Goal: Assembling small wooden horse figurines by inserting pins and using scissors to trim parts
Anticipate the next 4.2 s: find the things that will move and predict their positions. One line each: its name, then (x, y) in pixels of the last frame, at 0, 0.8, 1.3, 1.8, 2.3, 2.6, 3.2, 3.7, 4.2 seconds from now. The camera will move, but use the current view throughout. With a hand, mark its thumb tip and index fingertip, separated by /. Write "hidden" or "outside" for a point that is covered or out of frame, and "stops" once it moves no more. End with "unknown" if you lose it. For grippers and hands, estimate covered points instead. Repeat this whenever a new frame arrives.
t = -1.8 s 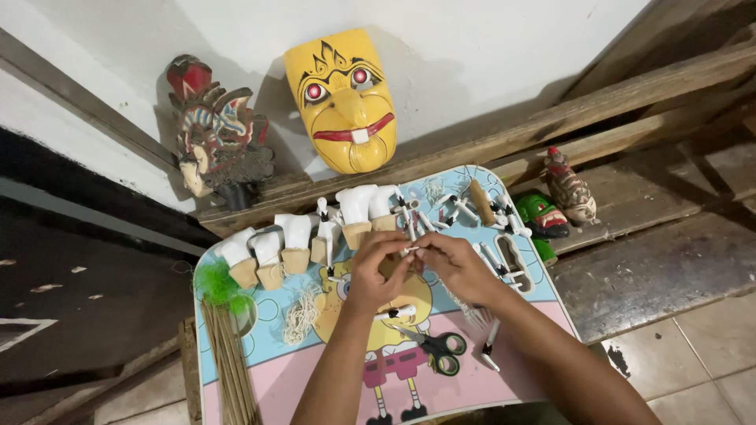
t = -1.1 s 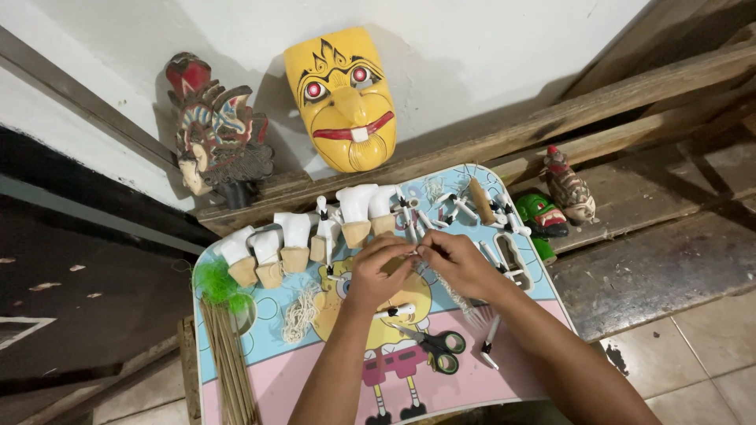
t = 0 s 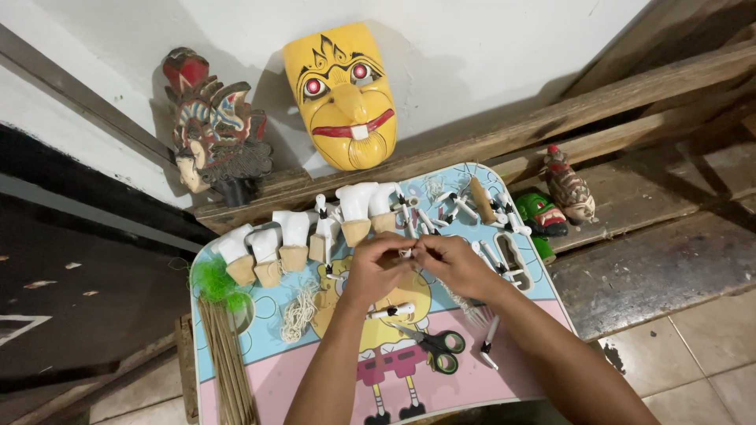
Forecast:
short white wooden limb segment: (406, 253) hidden hidden hidden hidden hidden hidden (433, 253) (433, 238)
left hand: (424, 263)/(417, 244) (408, 252)/(406, 249) (405, 251)/(404, 247) (411, 253)/(410, 241) (418, 259)/(417, 251) (414, 256)/(412, 250) stops
right hand: (416, 254)/(423, 267) (414, 262)/(424, 275) (424, 268)/(437, 279) (421, 264)/(413, 277) (434, 274)/(435, 281) (419, 272)/(415, 237) (427, 275)/(424, 275) (427, 268)/(427, 243) (432, 250)/(433, 217)

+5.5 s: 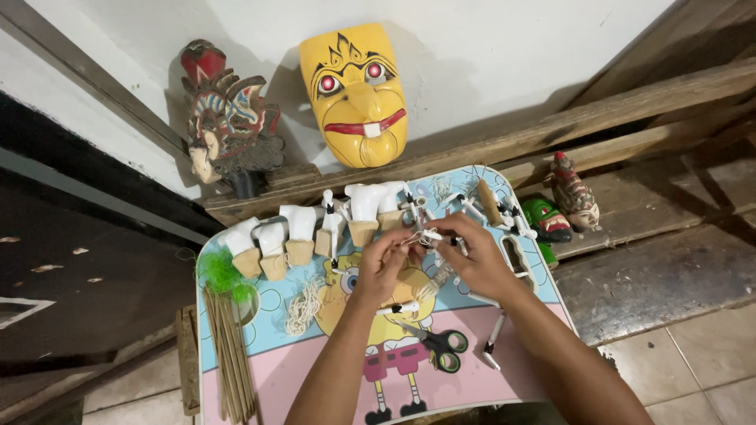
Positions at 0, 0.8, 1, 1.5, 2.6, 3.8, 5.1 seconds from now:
short white wooden limb segment: (437, 237) (437, 235) (434, 235) (433, 233) (440, 225) (421, 240) (430, 246)
piece of white string: (418, 237) (414, 238) (410, 238) (409, 235) (422, 234) (410, 242) (405, 248)
left hand: (407, 248)/(417, 238) (400, 241)/(402, 237) (393, 240)/(395, 237) (393, 239)/(394, 236) (419, 252)/(395, 209) (419, 240)/(417, 227) (411, 247)/(411, 243)
right hand: (437, 243)/(428, 223) (440, 238)/(427, 219) (437, 239)/(425, 218) (435, 239)/(430, 221) (443, 230)/(440, 214) (421, 246)/(416, 231) (435, 250)/(427, 235)

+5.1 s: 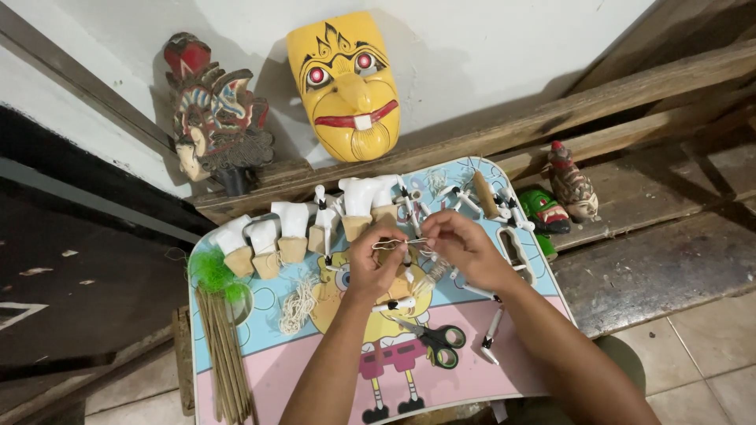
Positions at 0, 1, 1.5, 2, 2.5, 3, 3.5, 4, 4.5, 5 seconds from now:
short white wooden limb segment: (425, 241) (433, 232) (415, 244) (437, 222) stops
piece of white string: (399, 243) (402, 239) (401, 241) (419, 220) stops
left hand: (406, 242)/(405, 238) (403, 240)/(400, 235) (417, 239)/(414, 232) (418, 248)/(419, 246) (423, 283)/(425, 268) (436, 287)/(433, 274) (429, 266)/(430, 264) (399, 238)/(397, 237) (383, 234)/(379, 237) (375, 238)/(370, 241)
right hand: (431, 244)/(422, 230) (442, 233)/(426, 225) (411, 259)/(412, 224) (431, 231)/(430, 211) (440, 222)/(435, 208) (436, 224)/(432, 211) stops

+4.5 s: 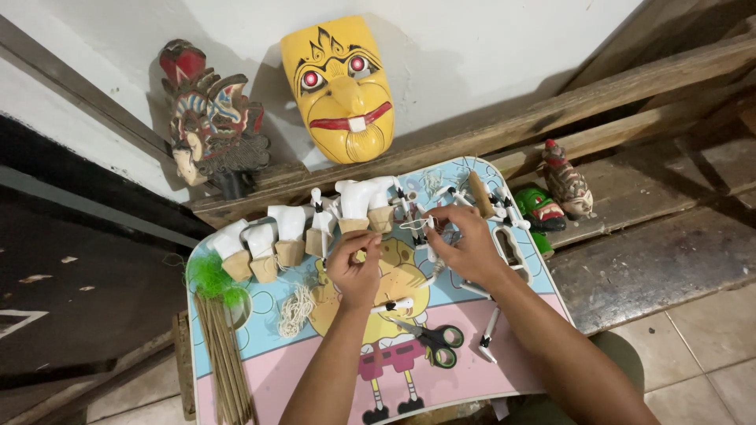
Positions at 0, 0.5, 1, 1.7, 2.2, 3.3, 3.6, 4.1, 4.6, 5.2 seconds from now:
left hand: (379, 235)/(375, 237) (371, 239)/(366, 241) (368, 239)/(363, 243) (384, 240)/(379, 246) (391, 244)/(387, 250) (397, 242)/(396, 244) (400, 243)/(397, 244) (395, 237)/(393, 223) (383, 241)/(386, 239) (377, 240)/(378, 236)
right hand: (428, 228)/(424, 216) (431, 226)/(429, 213) (431, 228)/(429, 213) (431, 229)/(427, 213) (430, 228)/(430, 213) (427, 232)/(421, 219) (425, 236)/(421, 219) (438, 217)/(433, 203) (430, 233)/(428, 214) (426, 236)/(425, 214)

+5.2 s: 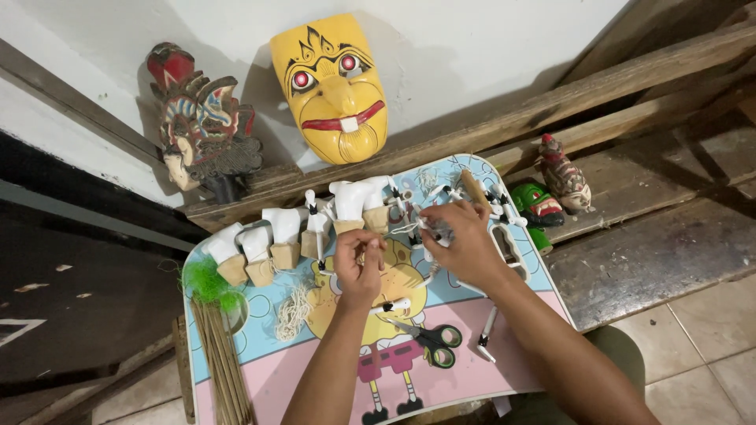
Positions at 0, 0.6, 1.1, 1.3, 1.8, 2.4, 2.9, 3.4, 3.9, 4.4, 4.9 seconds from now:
piece of white string: (408, 228) (402, 246) (416, 224) (418, 225) (426, 219) (428, 215) (407, 227) (411, 230) hidden hidden hidden
left hand: (372, 241)/(373, 236) (398, 248)/(392, 243) (400, 236)/(400, 225) (397, 235)/(402, 228) (406, 236)/(409, 230) (402, 237)/(404, 231) (404, 235)/(407, 232) (402, 233)/(402, 229) (398, 236)/(402, 231) (407, 302)/(406, 296) (395, 306)/(400, 299)
right hand: (422, 236)/(420, 213) (407, 245)/(408, 243) (431, 215)/(427, 217) (435, 211)/(430, 213) (447, 203)/(440, 206) (456, 200)/(453, 198) (426, 243)/(407, 228) (418, 230)/(416, 230) (416, 233)/(416, 235) (423, 224)/(423, 227) (424, 225)/(425, 228)

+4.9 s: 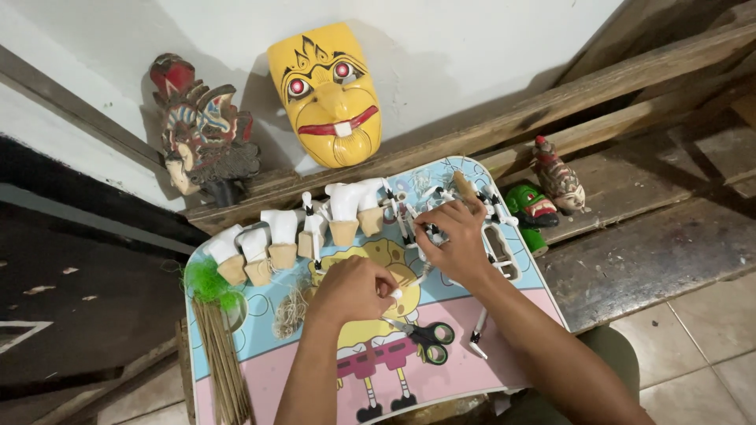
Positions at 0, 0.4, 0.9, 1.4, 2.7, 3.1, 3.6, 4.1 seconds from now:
white wooden limb with black band: (391, 293) (380, 252) (373, 237) (383, 227) stops
left hand: (388, 303)/(393, 296) (389, 263)/(382, 249) (374, 230)/(359, 217) (391, 240)/(379, 223) (388, 240)/(370, 216) stops
right hand: (415, 224)/(416, 227) (417, 224)/(416, 225) (395, 255)/(390, 252) (399, 251)/(397, 248) (399, 245)/(401, 246) (399, 245)/(400, 245) (399, 245)/(398, 244) (409, 245)/(400, 240)

